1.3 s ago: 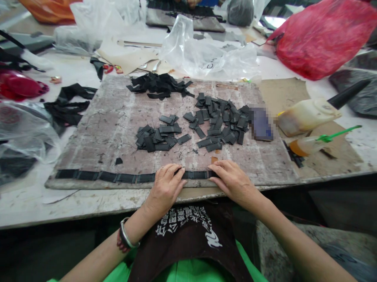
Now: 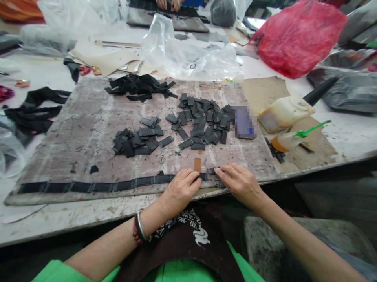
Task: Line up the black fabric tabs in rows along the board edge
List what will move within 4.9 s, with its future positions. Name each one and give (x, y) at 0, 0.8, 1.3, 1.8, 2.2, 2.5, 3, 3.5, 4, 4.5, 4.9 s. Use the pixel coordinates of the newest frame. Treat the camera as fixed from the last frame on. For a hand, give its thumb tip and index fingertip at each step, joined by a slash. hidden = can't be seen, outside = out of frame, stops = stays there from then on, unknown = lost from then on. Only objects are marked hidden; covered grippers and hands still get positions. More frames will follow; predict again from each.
black fabric tab: (198, 146) (197, 145) (230, 165) (231, 175) stops
black fabric tab: (186, 144) (186, 144) (186, 144) (186, 144) (186, 144) (184, 145) (240, 159) (245, 170) stops
black fabric tab: hidden hidden hidden hidden hidden hidden hidden hidden hidden (206, 138) (242, 147)
left hand: (199, 184)/(202, 181) (200, 184)/(203, 179) (208, 187)/(213, 181) (215, 185)/(217, 180) (214, 184)/(217, 179) (216, 186)/(217, 179) (215, 186)/(218, 180) (216, 186)/(219, 178) (227, 189)/(230, 178) (219, 186)/(222, 176) (217, 188)/(221, 178)
right hand: (222, 176)/(214, 171) (201, 151)/(202, 148) (235, 165)/(231, 167) (235, 173)/(235, 173) (223, 158)/(225, 159) (189, 144)/(185, 142) (244, 162)/(240, 157) (249, 174)/(243, 168) (246, 171)/(242, 166) (209, 140)/(208, 137) (249, 150)/(243, 146)

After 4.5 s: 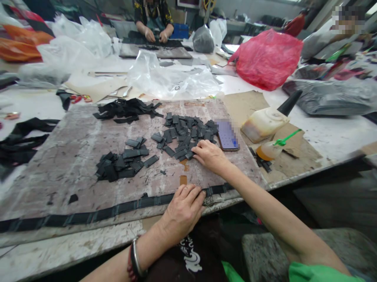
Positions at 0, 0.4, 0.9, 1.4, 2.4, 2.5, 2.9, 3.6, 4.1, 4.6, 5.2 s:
black fabric tab: (191, 154) (223, 161) (243, 182) (243, 184) hidden hidden hidden (245, 185) hidden hidden hidden
black fabric tab: hidden hidden hidden hidden hidden hidden (211, 148) (240, 171) (146, 175) (13, 204) outside
left hand: (203, 206)/(206, 194) (201, 207)/(205, 196) (205, 209)/(209, 199) (216, 208)/(220, 197) (235, 213)/(232, 189) (235, 213)/(232, 188) (221, 208)/(222, 191) (203, 209)/(206, 194) (110, 218)/(107, 203) outside (10, 230)/outside
right hand: (194, 156)/(193, 153) (231, 164)/(226, 160) (252, 186)/(245, 179) (252, 185)/(244, 178) (237, 174)/(232, 170) (222, 164)/(220, 159) (216, 154)/(214, 154) (248, 170)/(245, 172) (153, 171)/(158, 170) (34, 193)/(40, 199) (14, 203)/(25, 202)

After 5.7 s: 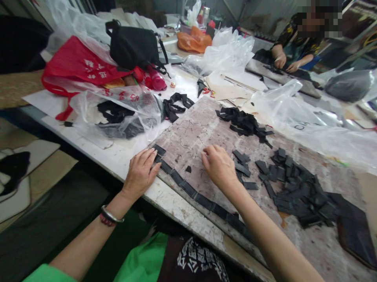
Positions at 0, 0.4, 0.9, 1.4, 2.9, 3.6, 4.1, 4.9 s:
black fabric tab: hidden hidden hidden (215, 169) (169, 158) (167, 156) (171, 159) (171, 159)
black fabric tab: hidden hidden hidden hidden hidden hidden (216, 167) (202, 162)
right hand: (203, 155)/(203, 153) (213, 165)/(214, 163) (217, 165)/(215, 161) (218, 172)/(213, 167) (173, 157)/(173, 160) (171, 155)/(171, 158) (218, 169)/(221, 167) (207, 163)/(205, 163)

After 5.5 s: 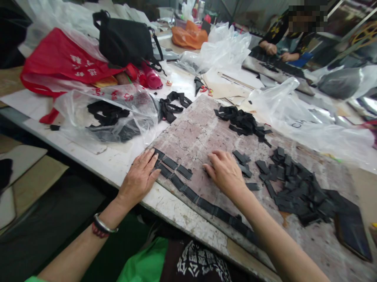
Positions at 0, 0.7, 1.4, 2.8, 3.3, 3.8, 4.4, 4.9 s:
black fabric tab: (208, 169) (211, 172) (199, 183) stops
black fabric tab: hidden hidden (214, 174) (217, 196) stops
black fabric tab: hidden hidden hidden hidden (228, 186) (249, 201) (244, 210) (242, 211)
black fabric tab: hidden hidden hidden (229, 190) (232, 191) (246, 194) (242, 207) (241, 216)
left hand: (159, 171)/(160, 154) (186, 174)/(188, 163) (195, 185)/(197, 178) (224, 184)/(226, 177) (224, 180)/(222, 178) (235, 202)/(235, 196) (232, 207)/(229, 205) (229, 207)/(229, 207)
right hand: (205, 165)/(207, 159) (213, 177)/(212, 175) (218, 179)/(218, 177) (241, 197)/(236, 190) (247, 202)/(242, 199) (254, 198)/(249, 195) (250, 216)/(246, 209) (252, 199)/(249, 195)

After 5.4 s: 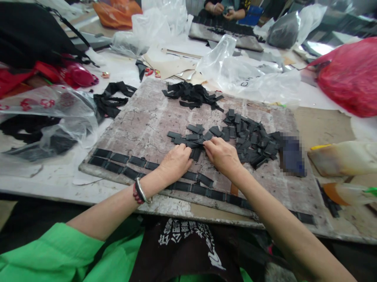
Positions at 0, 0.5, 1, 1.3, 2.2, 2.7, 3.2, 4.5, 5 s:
black fabric tab: (196, 154) (199, 152) (206, 159) (217, 170) (228, 187) (226, 187) (220, 185) stops
black fabric tab: (202, 143) (221, 170) (230, 168) (234, 174) (244, 188) (241, 189) (237, 188) stops
left hand: (191, 160)/(188, 158) (197, 159)/(193, 155) (197, 160)/(198, 162) (208, 172)/(207, 172) (224, 191)/(221, 185) (220, 191)/(221, 183) (208, 186)/(210, 181) (199, 183)/(199, 176) (199, 180)/(199, 177)
right hand: (206, 148)/(205, 149) (229, 173)/(231, 171) (237, 172)/(234, 173) (237, 178)/(236, 172) (244, 192)/(244, 189) (242, 192)/(241, 189) (234, 191)/(233, 188) (241, 193)/(239, 188) (238, 192)/(235, 186)

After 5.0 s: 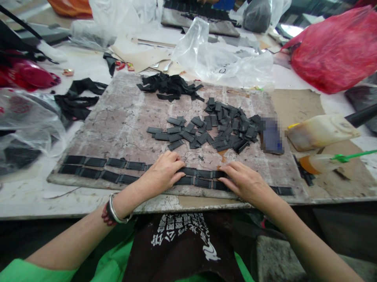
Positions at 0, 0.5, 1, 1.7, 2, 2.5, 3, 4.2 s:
black fabric tab: hidden (199, 139) (211, 140) (237, 177) (235, 175) (235, 175) (235, 175) hidden
black fabric tab: hidden hidden hidden hidden hidden (201, 138) (205, 140) (269, 178)
black fabric tab: hidden hidden hidden hidden hidden (209, 136) (219, 135) hidden
left hand: (184, 172)/(184, 169) (164, 166)/(166, 158) (163, 170)/(165, 164) (201, 170)/(201, 164) (195, 158)/(195, 153) (199, 146)/(196, 145) (203, 142)/(204, 135) (261, 178)/(274, 174)
right hand: (222, 177)/(220, 172) (208, 142)/(198, 137) (215, 144)/(210, 143) (237, 174)/(234, 177) (235, 169)/(236, 169) (210, 142)/(211, 140) (227, 139)/(224, 140) (272, 179)/(261, 170)

